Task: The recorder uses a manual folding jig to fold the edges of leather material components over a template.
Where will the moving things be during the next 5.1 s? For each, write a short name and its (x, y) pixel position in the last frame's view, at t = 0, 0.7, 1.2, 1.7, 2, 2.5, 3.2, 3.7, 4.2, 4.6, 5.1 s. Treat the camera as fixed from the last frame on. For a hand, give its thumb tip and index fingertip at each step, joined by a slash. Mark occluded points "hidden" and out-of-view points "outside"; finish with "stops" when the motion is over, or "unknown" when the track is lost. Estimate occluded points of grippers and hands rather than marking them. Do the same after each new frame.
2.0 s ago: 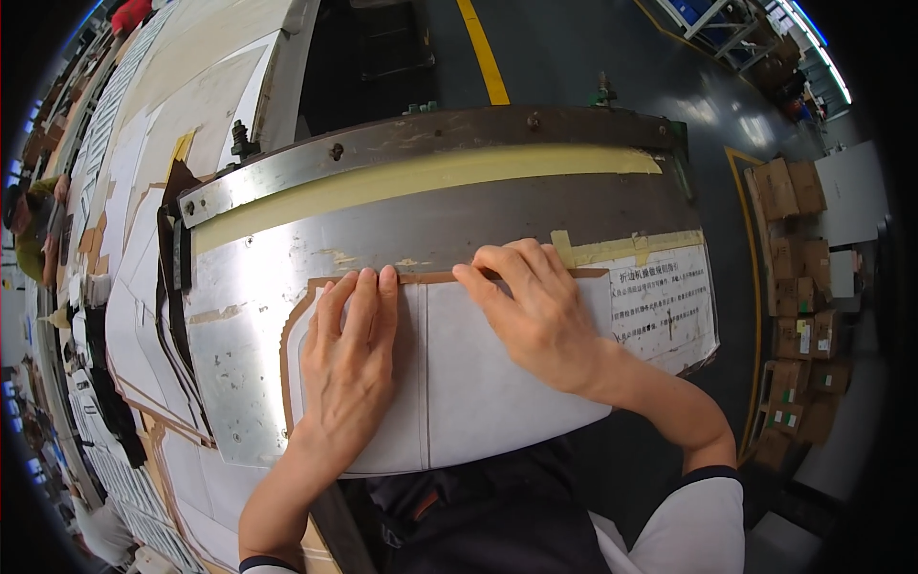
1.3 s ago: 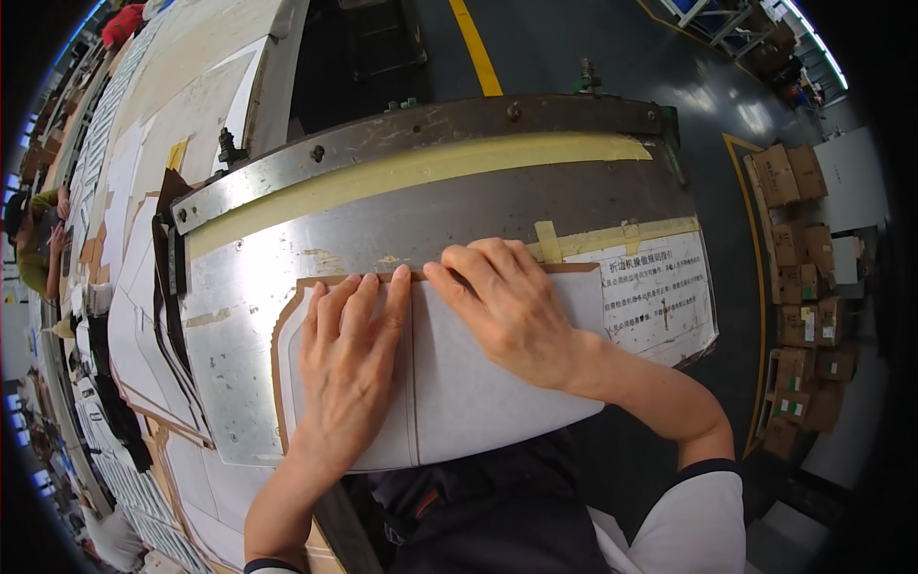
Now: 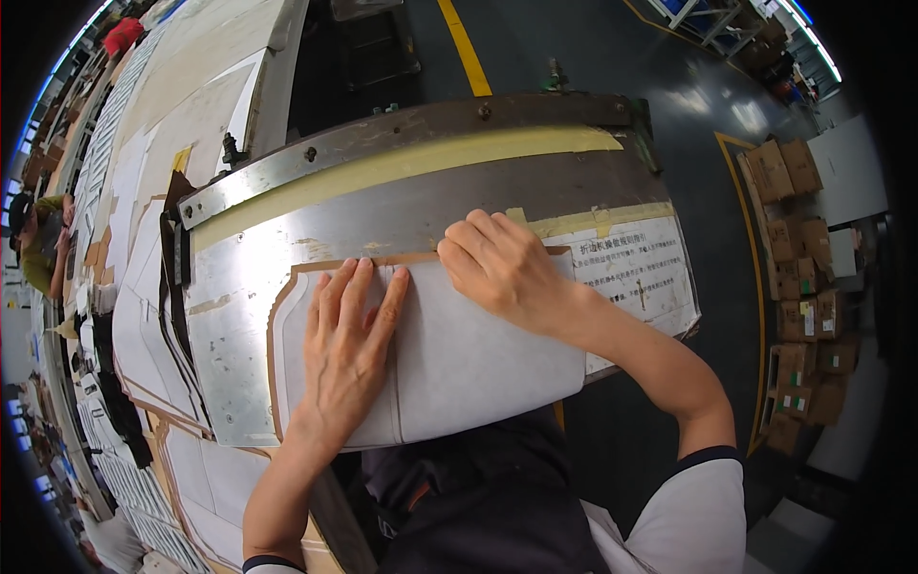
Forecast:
left hand: (369, 316)/(403, 271) (375, 305)/(404, 255) (403, 308)/(411, 254) (403, 312)/(418, 259) (428, 308)/(438, 253) (440, 312)/(449, 261) (406, 327)/(430, 276) (377, 317)/(383, 269) (368, 314)/(374, 265) (368, 301)/(363, 268) (272, 407)/(274, 405)
right hand: (460, 258)/(452, 247) (455, 269)/(449, 260) (456, 272)/(450, 264) (480, 266)/(482, 261) (478, 265)/(477, 259) (519, 279)/(503, 255) (494, 298)/(473, 261) (448, 291)/(420, 263) (639, 306)/(632, 283) (544, 397)/(556, 360) (476, 201)/(488, 193)

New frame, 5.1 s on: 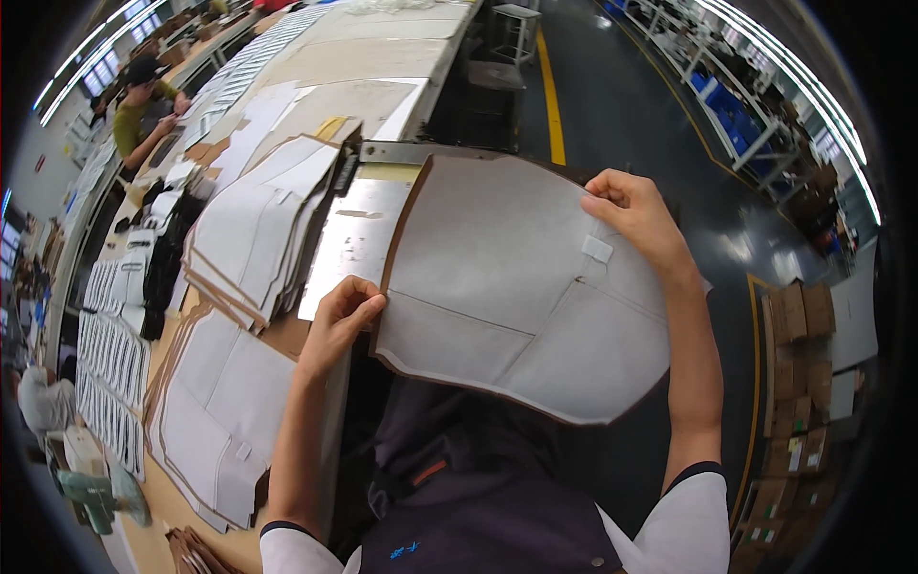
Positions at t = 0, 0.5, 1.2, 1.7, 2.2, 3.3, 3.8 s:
white leather panel with brown edges: (519, 287) (406, 243) (263, 221) (258, 213) stops
white leather panel with brown edges: (218, 409) (218, 409) (218, 409) (217, 414) (210, 422) (491, 293) (503, 281)
left hand: (381, 296)/(378, 300) (287, 139)/(285, 136) (213, 331)/(209, 316) (285, 477)/(260, 461) (257, 477)/(247, 473) (365, 333)/(348, 321) (489, 237)/(486, 198)
right hand: (581, 201)/(585, 203) (495, 188)/(493, 188) (304, 188)/(309, 193) (290, 398)/(278, 378) (288, 421)/(268, 416) (611, 243)/(596, 231) (521, 243)/(523, 212)

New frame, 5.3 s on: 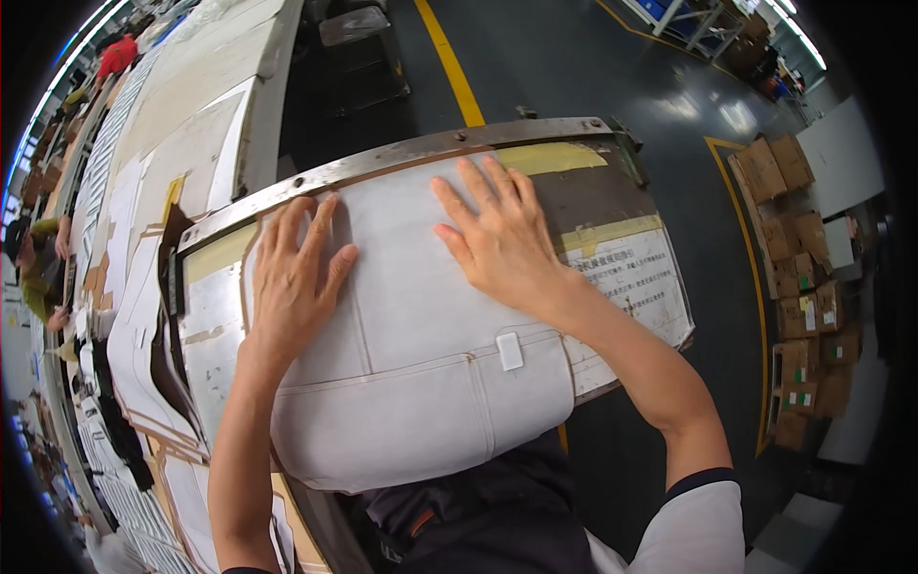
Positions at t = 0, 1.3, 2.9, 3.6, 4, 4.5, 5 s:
white leather panel with brown edges: (409, 323) (397, 331) (397, 321) (402, 331) (394, 360) (386, 394) (371, 391)
left hand: (339, 245)/(328, 202) (353, 248)/(319, 205) (344, 277)/(318, 229) (336, 262)/(318, 221) (343, 311)/(329, 264) (328, 361)/(313, 322) (314, 345)/(299, 288)
right hand: (434, 234)/(441, 182) (427, 228)/(436, 170) (416, 268)/(428, 208) (418, 253)/(428, 199) (451, 306)/(461, 258) (350, 311)/(336, 290) (353, 309)/(326, 290)

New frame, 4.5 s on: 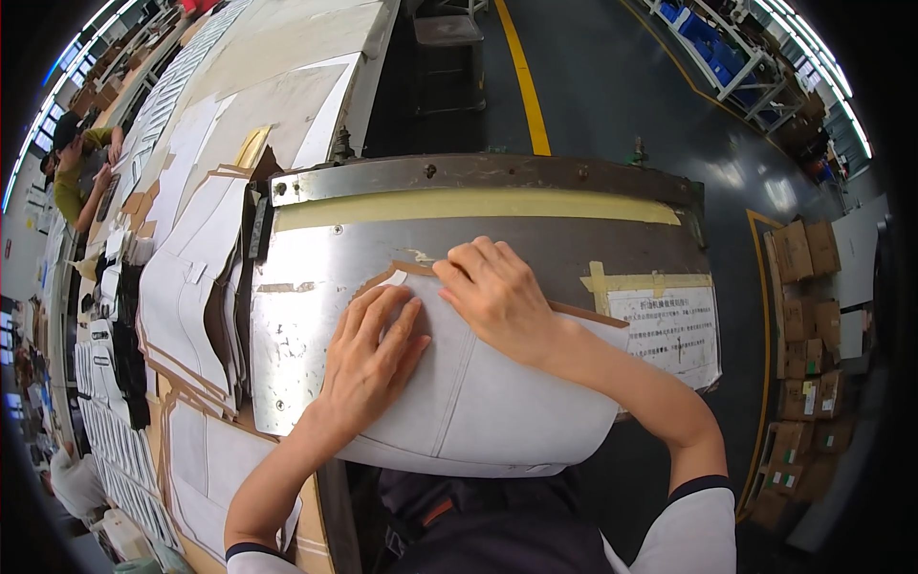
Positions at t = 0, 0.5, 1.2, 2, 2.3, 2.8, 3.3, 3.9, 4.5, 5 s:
white leather panel with brown edges: (470, 380) (459, 375) (469, 377) (475, 384) (477, 383) (484, 384) (485, 387) (488, 392) (478, 393) (462, 396)
left hand: (415, 340)/(419, 299) (403, 322)/(413, 265) (395, 309)/(413, 270) (407, 324)/(447, 281) (426, 324)/(457, 281) (434, 326)/(477, 288) (454, 327)/(484, 289) (466, 333)/(501, 300) (412, 354)/(426, 316) (396, 345)/(397, 310)
right hand: (451, 298)/(448, 276) (455, 297)/(438, 273) (476, 309)/(464, 283) (509, 319)/(499, 293) (496, 319)/(485, 292) (555, 330)/(539, 303) (556, 329)/(544, 307) (556, 328)/(541, 305) (545, 335)/(538, 308) (467, 312)/(454, 288)

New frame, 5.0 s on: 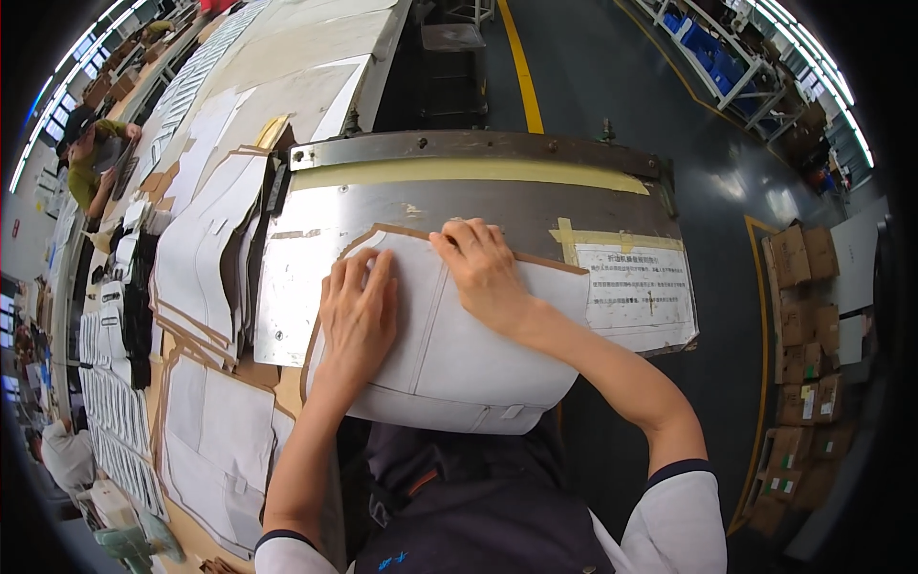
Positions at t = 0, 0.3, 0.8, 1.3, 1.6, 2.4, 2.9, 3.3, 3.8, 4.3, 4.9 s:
white leather panel with brown edges: (445, 337) (446, 339) (444, 332) (435, 324) (432, 308) (448, 295) (456, 286) (450, 289) stops
left hand: (388, 288)/(390, 255) (399, 264)/(409, 228) (281, 342)/(260, 324) (271, 321)/(258, 313) (402, 220)/(410, 192) (497, 275)/(531, 251) (500, 279)/(534, 249) (500, 269)/(525, 239) (502, 272)/(520, 225) (505, 257)/(521, 220) (500, 249)/(524, 223)
right hand: (451, 262)/(439, 239) (455, 257)/(451, 241) (501, 291)/(500, 259) (538, 306)/(547, 278) (525, 345)/(539, 318) (537, 330)/(543, 284) (536, 330)/(545, 285) (522, 315)/(531, 278) (508, 301)/(529, 246) (540, 263)/(558, 227) (541, 271)/(536, 236)

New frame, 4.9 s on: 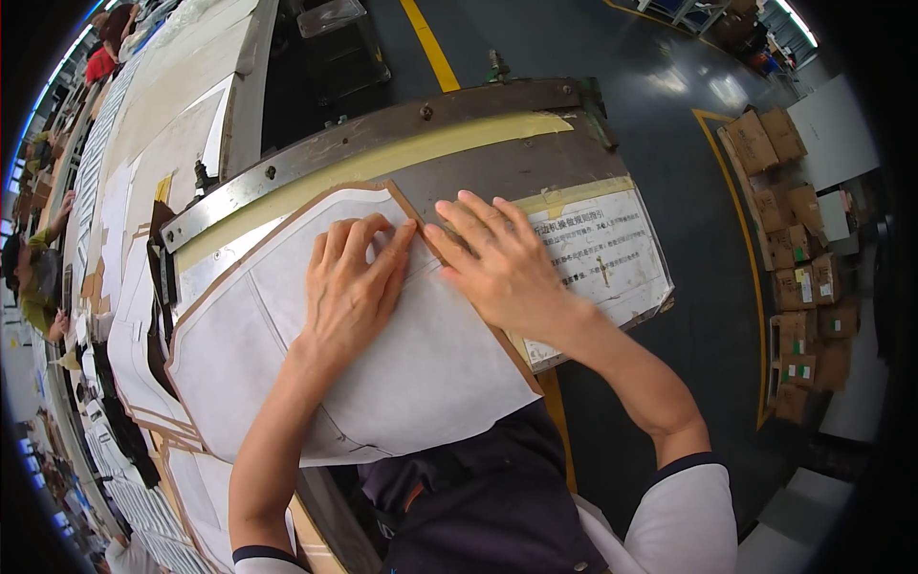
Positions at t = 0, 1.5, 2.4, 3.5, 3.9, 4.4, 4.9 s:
white leather panel with brown edges: (344, 337) (332, 348) (340, 344) (397, 306) (414, 307) (399, 306) (394, 304)
left hand: (396, 259)/(412, 221) (239, 442)/(218, 418) (247, 467)/(237, 451) (201, 189)/(195, 163) (331, 246)/(322, 202) (304, 241)/(284, 206) (295, 220)/(278, 187)
right hand: (454, 268)/(434, 230) (482, 236)/(429, 217) (438, 240)/(453, 233) (546, 407)/(536, 397) (527, 368)/(522, 349) (359, 224)/(342, 185) (363, 188)/(357, 159)

